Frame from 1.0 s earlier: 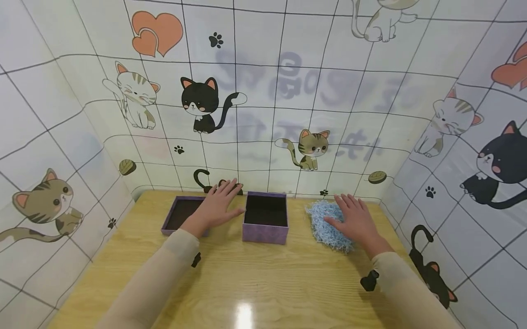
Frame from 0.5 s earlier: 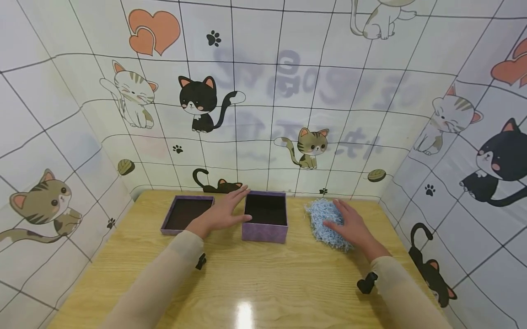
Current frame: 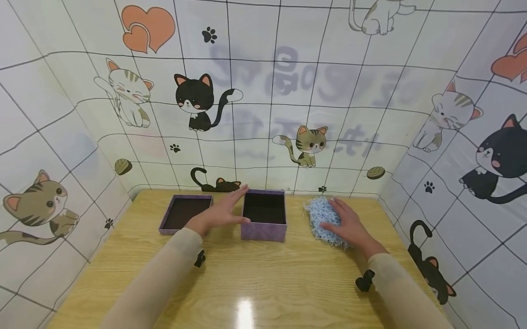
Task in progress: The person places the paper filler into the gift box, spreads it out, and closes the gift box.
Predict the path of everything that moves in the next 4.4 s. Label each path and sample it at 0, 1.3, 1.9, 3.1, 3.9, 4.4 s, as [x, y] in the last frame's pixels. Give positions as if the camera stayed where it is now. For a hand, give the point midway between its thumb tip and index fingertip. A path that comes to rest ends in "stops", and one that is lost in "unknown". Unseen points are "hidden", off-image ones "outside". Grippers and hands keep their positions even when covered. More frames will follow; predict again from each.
light blue shredded paper filler: [326, 221] [325, 221] [326, 218] [320, 201] [306, 192] [293, 192]
right hand: [329, 213] [326, 217] [328, 211] [322, 195] [309, 186] [295, 186]

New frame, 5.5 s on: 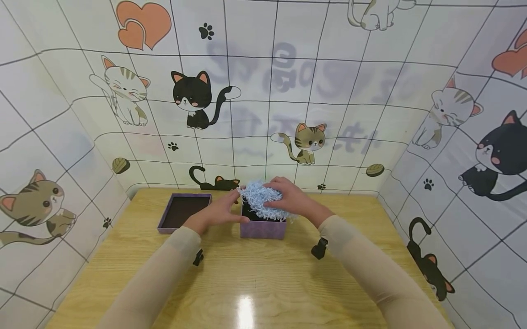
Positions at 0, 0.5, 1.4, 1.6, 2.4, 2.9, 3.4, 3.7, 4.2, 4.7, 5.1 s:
light blue shredded paper filler: [263, 200] [260, 205] [257, 207] [258, 207] [264, 207] [264, 207] [264, 207] [262, 207] [257, 207] [253, 208] [252, 210]
right hand: [266, 196] [258, 201] [256, 208] [255, 207] [280, 202] [280, 205] [280, 205] [273, 206] [259, 211] [252, 210] [253, 211]

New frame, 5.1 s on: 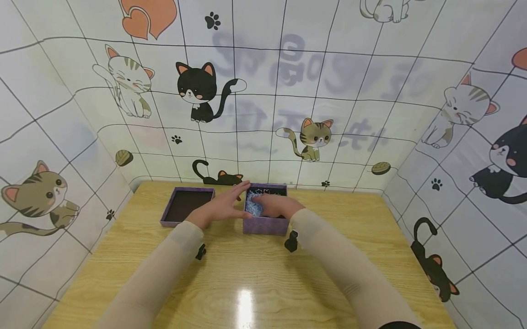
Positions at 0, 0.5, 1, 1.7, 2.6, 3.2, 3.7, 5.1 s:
light blue shredded paper filler: [255, 206] [259, 204] [266, 204] [266, 204] [266, 204] [266, 204] [266, 204] [259, 206]
right hand: [256, 208] [260, 203] [280, 194] [300, 208] [300, 216] [302, 212] [292, 199] [256, 204]

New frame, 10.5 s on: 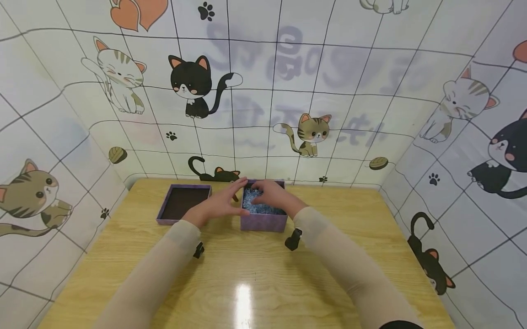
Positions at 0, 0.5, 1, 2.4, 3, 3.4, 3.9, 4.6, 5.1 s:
left hand: [252, 195] [252, 195] [251, 195] [252, 195] [251, 195] [252, 195] [252, 195] [252, 192] [228, 185]
right hand: [254, 196] [255, 200] [250, 197] [257, 203] [258, 200] [252, 203] [252, 205] [259, 193] [243, 189]

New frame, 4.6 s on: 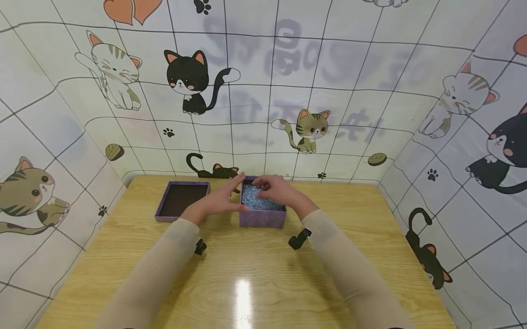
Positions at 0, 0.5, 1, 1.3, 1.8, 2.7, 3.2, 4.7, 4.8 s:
purple gift box lid: [183, 201] [183, 201] [183, 201] [183, 201] [183, 201] [185, 202] [183, 194] [219, 183] [223, 183]
left hand: [250, 189] [226, 182] [194, 185] [183, 192] [170, 198] [173, 207] [169, 199] [203, 190] [208, 191]
right hand: [257, 190] [242, 187] [211, 194] [207, 200] [206, 207] [201, 206] [199, 199] [243, 187] [247, 188]

